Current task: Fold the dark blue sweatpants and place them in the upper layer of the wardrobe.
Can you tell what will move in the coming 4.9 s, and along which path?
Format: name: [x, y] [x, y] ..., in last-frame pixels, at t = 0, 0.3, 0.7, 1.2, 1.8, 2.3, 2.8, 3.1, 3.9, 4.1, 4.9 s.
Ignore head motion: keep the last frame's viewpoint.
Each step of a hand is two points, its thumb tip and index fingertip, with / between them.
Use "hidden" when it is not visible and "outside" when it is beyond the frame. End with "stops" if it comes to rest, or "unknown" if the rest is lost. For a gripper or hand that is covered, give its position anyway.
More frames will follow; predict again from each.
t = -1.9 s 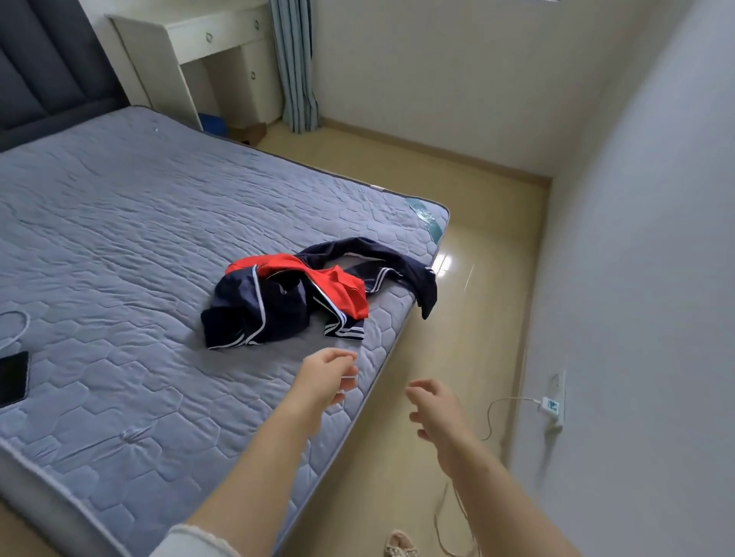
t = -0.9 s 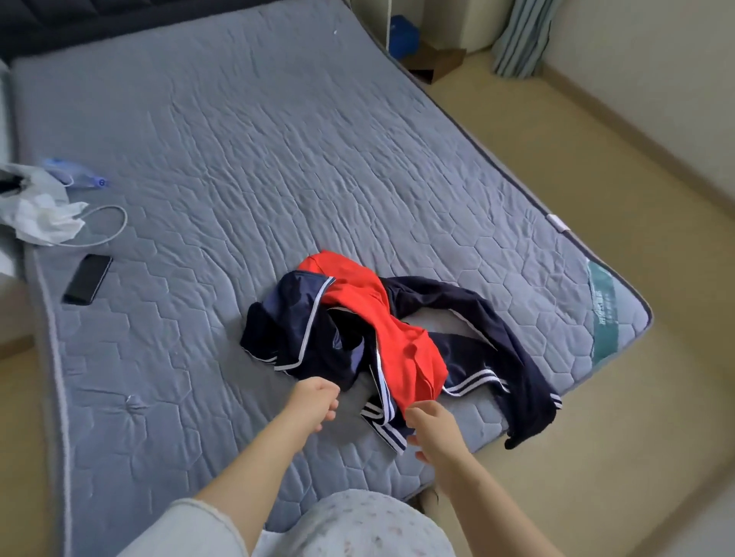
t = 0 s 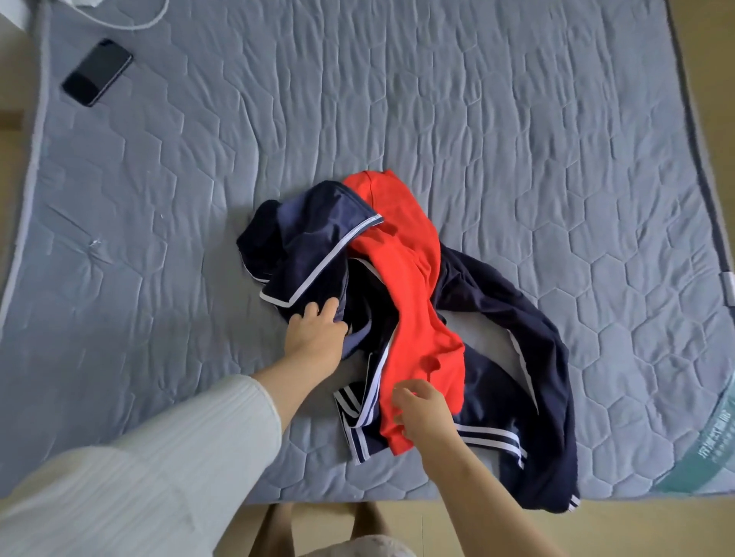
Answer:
dark blue sweatpants with white side stripes: [304, 253] [289, 268] [160, 367] outside hidden outside outside outside hidden hidden hidden
left hand: [331, 340]/[337, 325] [278, 306]/[267, 325] outside/[5, 304] unknown
right hand: [398, 397]/[387, 392] [360, 386]/[363, 394] [198, 373]/[217, 287] outside unknown

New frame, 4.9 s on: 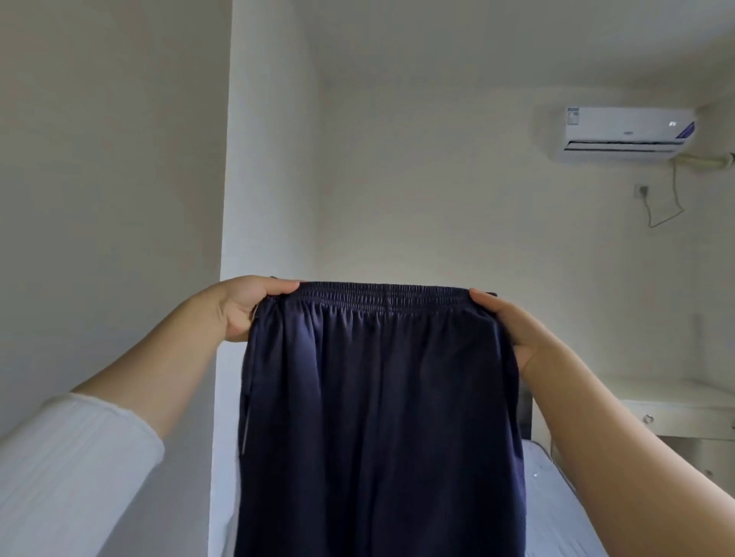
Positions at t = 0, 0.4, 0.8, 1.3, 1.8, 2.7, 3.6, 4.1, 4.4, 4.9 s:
dark blue sweatpants with white side stripes: [379, 419] [379, 444] [359, 447] [344, 432] [335, 437] [338, 465] outside outside outside outside
left hand: [298, 293]/[314, 302] [338, 314]/[330, 312] [371, 303]/[372, 302] [312, 289]/[324, 261] [318, 301]/[325, 275] [316, 341]/[306, 327] outside outside outside outside
right hand: [462, 293]/[445, 307] [410, 309]/[413, 312] [404, 277]/[363, 301] [373, 295]/[401, 259] [369, 259]/[364, 262] [369, 337]/[372, 333] outside outside outside outside

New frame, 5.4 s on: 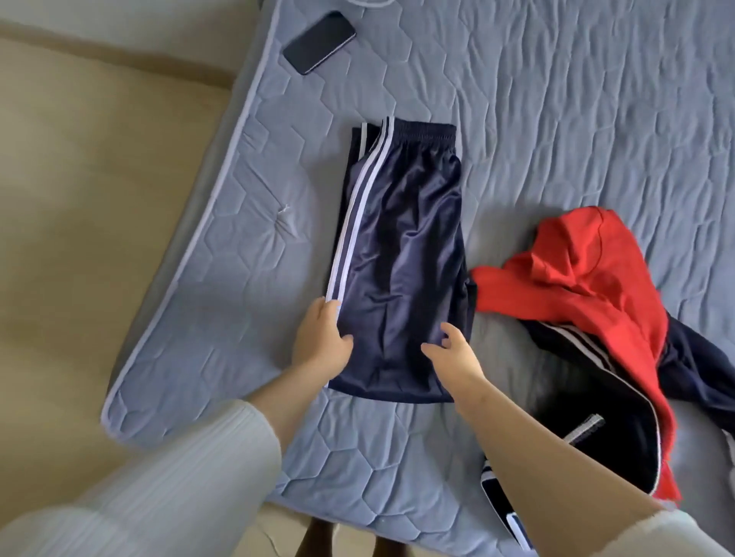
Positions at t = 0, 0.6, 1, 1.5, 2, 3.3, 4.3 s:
dark blue sweatpants with white side stripes: [400, 270] [399, 269] [397, 277] [397, 274] [394, 267] [380, 364] [389, 347]
left hand: [346, 331]/[335, 301] [325, 351]/[314, 364] [322, 374]/[309, 353] [345, 439]/[360, 377] [333, 376]/[356, 362] [354, 285]/[365, 262] [332, 343]/[305, 321]
right hand: [423, 344]/[435, 323] [436, 369]/[439, 372] [451, 386]/[463, 358] [398, 410]/[406, 355] [430, 387]/[406, 363] [454, 322]/[464, 303] [430, 356]/[449, 367]

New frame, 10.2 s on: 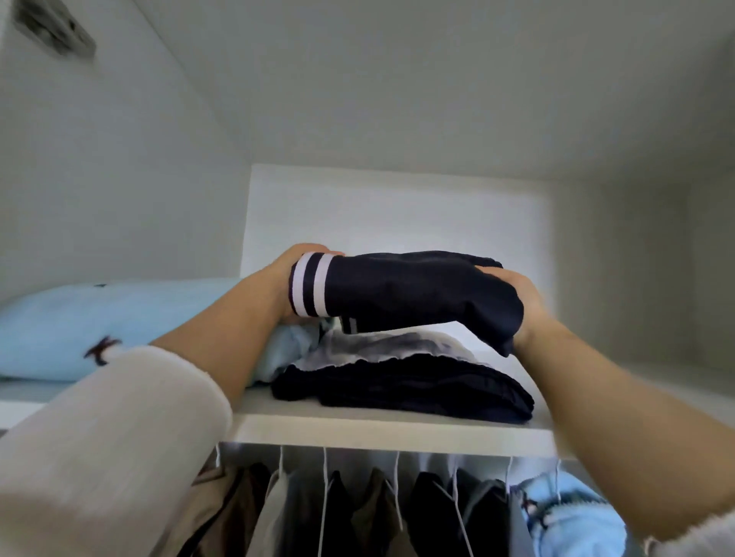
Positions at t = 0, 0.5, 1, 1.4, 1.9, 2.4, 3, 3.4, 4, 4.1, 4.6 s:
dark blue sweatpants with white side stripes: hidden [400, 330] [397, 337] [396, 345] [405, 351] [410, 351] [392, 348] [392, 348] hidden hidden hidden

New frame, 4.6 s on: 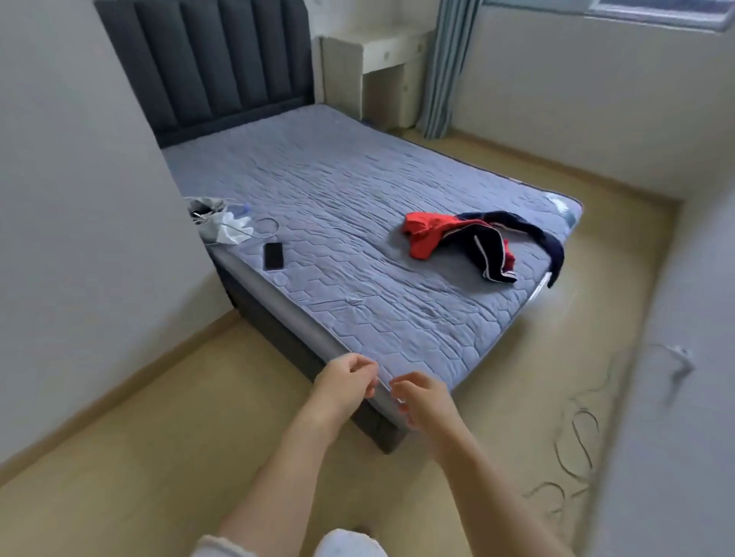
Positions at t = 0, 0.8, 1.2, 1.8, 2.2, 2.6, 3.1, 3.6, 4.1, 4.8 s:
navy track jacket with white striped trim: [494, 239] [494, 239] [494, 239] [494, 239] [494, 239] [494, 239] [466, 228] [479, 213] [498, 174] [520, 88]
left hand: [372, 362]/[380, 367] [530, 241]/[536, 242] [591, 219]/[598, 219] [553, 197]/[557, 196] [528, 193]/[532, 191] [517, 221]/[515, 221] [506, 248]/[489, 256] [496, 208]/[503, 209] [507, 109]/[513, 111] outside
right hand: [394, 389]/[386, 388] [565, 269]/[561, 264] [624, 234]/[620, 229] [593, 201]/[593, 198] [565, 191]/[563, 199] [539, 204]/[541, 202] [533, 229]/[533, 228] [534, 210]/[535, 206] [531, 136]/[531, 132] [562, 12]/[565, 15]

